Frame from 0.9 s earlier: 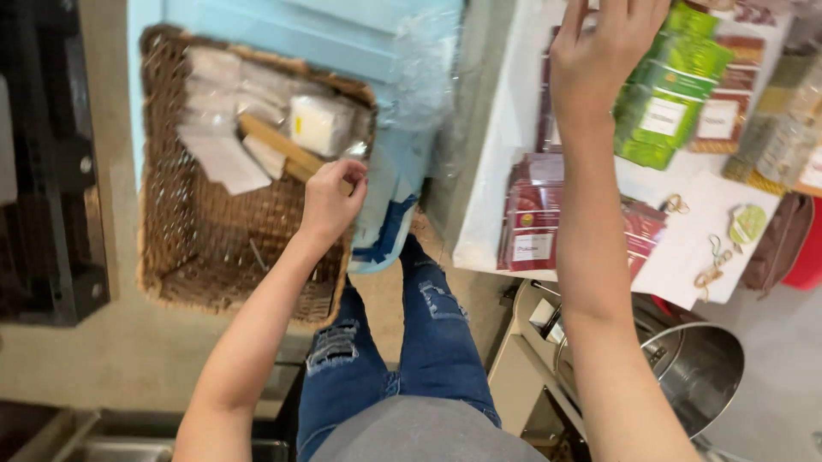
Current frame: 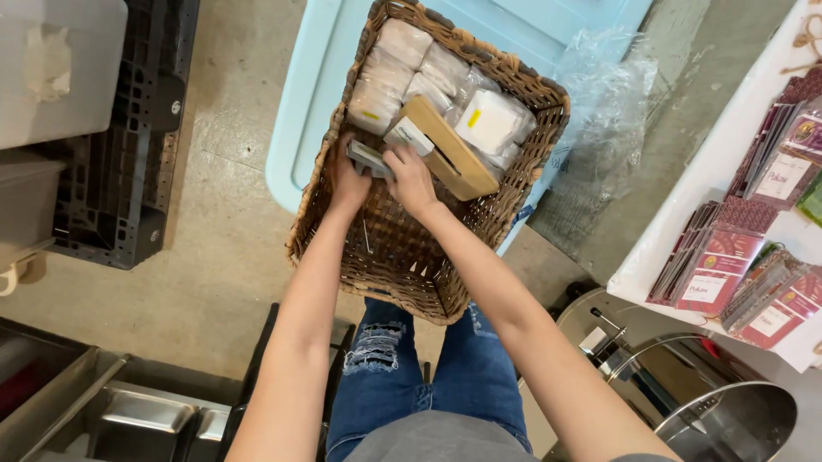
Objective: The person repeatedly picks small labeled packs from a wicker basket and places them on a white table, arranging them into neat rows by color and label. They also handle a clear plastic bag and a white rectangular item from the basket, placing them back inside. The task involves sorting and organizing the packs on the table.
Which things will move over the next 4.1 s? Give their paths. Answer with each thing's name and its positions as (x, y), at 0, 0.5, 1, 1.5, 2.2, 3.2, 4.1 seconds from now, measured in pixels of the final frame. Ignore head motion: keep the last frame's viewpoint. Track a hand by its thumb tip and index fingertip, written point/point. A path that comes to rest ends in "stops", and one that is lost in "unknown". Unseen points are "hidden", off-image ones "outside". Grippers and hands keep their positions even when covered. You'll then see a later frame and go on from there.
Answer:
stack of white rectangular cards: (370, 159) (383, 156) (405, 176) (430, 211) (486, 226) (615, 284) (533, 218)
left hand: (369, 169)/(352, 136) (380, 173)/(365, 150) (397, 163)/(397, 165) (431, 192)/(437, 185) (473, 205)/(440, 166) (583, 294)/(573, 257) (426, 214)/(428, 198)
right hand: (388, 168)/(388, 159) (389, 164)/(390, 160) (402, 182)/(407, 167) (444, 171)/(439, 150) (474, 217)/(443, 216) (594, 275)/(591, 269) (539, 209)/(555, 202)

